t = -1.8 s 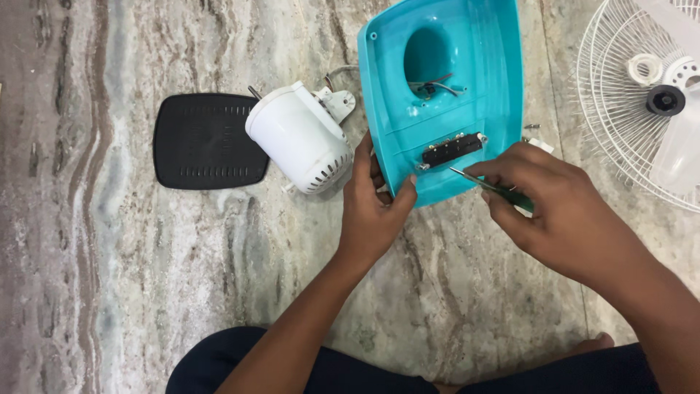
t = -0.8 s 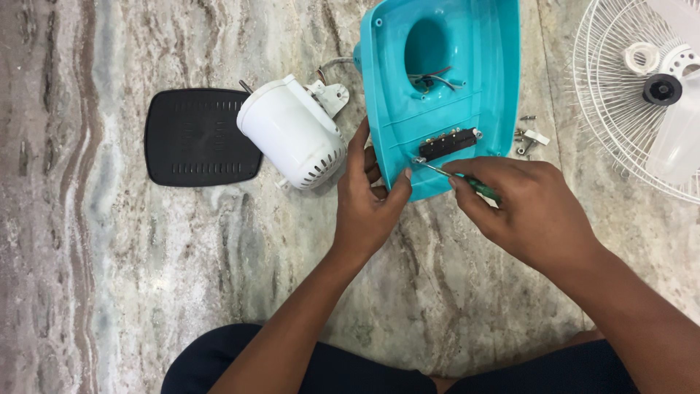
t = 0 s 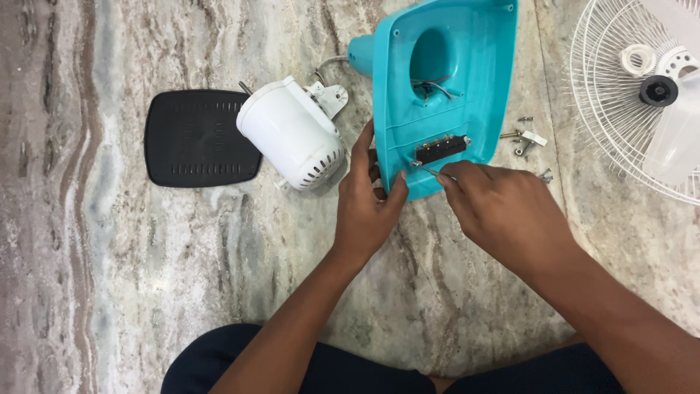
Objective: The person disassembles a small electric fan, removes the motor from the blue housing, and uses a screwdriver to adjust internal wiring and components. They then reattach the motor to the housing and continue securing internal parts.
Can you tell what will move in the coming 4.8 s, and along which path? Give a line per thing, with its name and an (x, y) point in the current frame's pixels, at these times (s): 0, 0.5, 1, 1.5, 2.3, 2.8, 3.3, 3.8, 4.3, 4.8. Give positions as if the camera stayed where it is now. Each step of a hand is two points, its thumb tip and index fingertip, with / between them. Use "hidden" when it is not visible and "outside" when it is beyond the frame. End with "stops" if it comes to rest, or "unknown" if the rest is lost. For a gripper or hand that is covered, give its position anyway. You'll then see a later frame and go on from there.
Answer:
turquoise plastic fan base housing: (442, 96) (438, 96) (436, 97) (435, 93) (437, 102) (434, 99) (437, 101) (428, 95) (437, 103) (432, 105)
green-handled screwdriver: (448, 180) (448, 179) (445, 186) (433, 172) (434, 177) (429, 175) (440, 181) (424, 170) (445, 179) (436, 181)
left hand: (402, 173)/(368, 119) (398, 170)/(368, 118) (393, 172)/(368, 117) (390, 167)/(368, 115) (391, 171)/(378, 117) (387, 173)/(370, 114) (389, 173)/(375, 118) (382, 171)/(365, 118) (393, 175)/(380, 120) (388, 178)/(376, 121)
right hand: (441, 186)/(454, 180) (444, 186)/(451, 178) (440, 177)/(427, 196) (441, 188)/(436, 165) (435, 184)/(435, 178) (438, 186)/(429, 168) (429, 187)/(426, 178) (434, 182)/(424, 161) (438, 185)/(437, 174) (426, 181)/(423, 184)

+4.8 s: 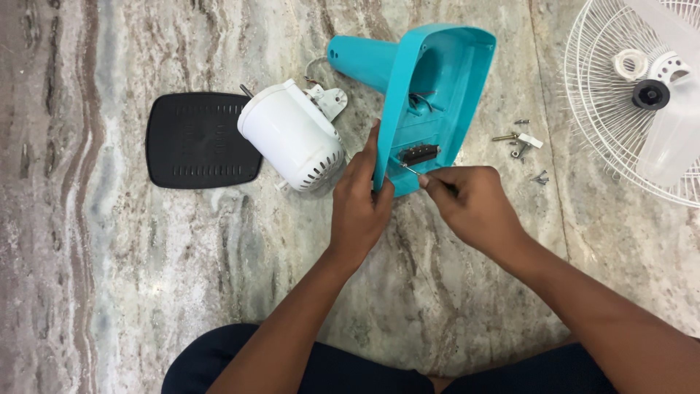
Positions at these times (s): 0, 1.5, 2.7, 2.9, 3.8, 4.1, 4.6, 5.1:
green-handled screwdriver: (433, 181) (432, 166) (451, 181) (450, 181) (425, 174) stops
left hand: (386, 178)/(373, 122) (401, 184)/(382, 128) (407, 171)/(390, 134) (407, 171)/(391, 135) (399, 166)/(384, 139) (394, 164)/(376, 140) stops
right hand: (423, 181)/(420, 184) (420, 177)/(424, 164) (448, 193)/(441, 176) (447, 192)/(439, 175) (438, 190)/(430, 174) (425, 181)/(415, 190) (429, 187)/(427, 175) (421, 185)/(421, 184)

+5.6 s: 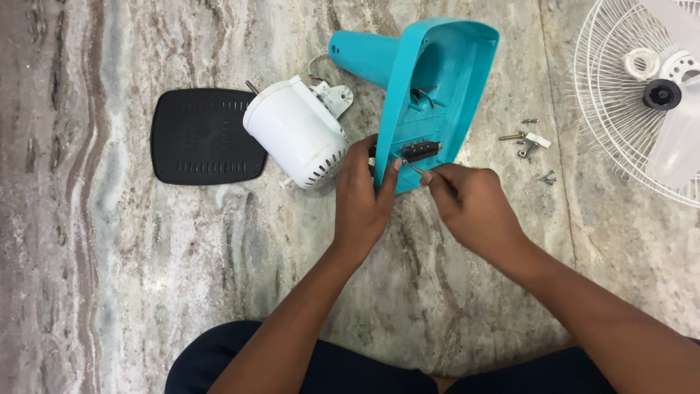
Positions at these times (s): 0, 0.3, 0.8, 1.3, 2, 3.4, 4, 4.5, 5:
right hand: (432, 177)/(426, 184) (432, 185)/(438, 173) (430, 182)/(430, 179) (430, 180)/(433, 173) (431, 178)/(437, 165) (422, 178)/(427, 175) (429, 176)/(432, 166) (424, 176)/(427, 171) (425, 173)/(420, 185)

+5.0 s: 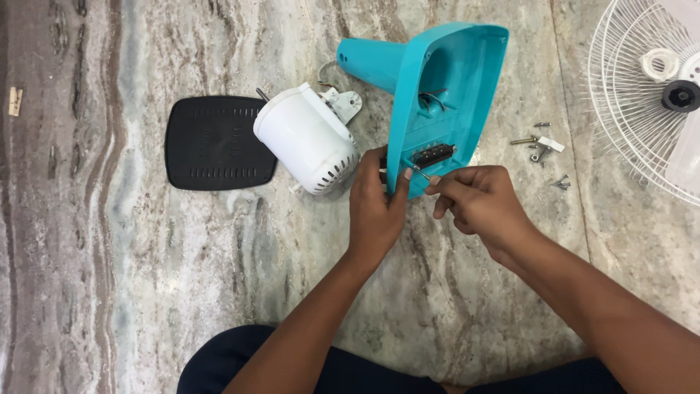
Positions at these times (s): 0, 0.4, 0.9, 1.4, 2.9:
turquoise plastic fan base housing: (441, 104) (443, 103) (443, 101) (442, 105) (420, 81)
green-handled screwdriver: (433, 182) (452, 182) (449, 180) (447, 180) (608, 71)
left hand: (410, 167)/(396, 148) (413, 167)/(394, 145) (412, 167)/(392, 144) (408, 166)/(393, 149) (378, 152)/(377, 139)
right hand: (437, 184)/(431, 196) (446, 190)/(449, 178) (443, 186)/(443, 173) (442, 184)/(437, 174) (576, 86)/(571, 70)

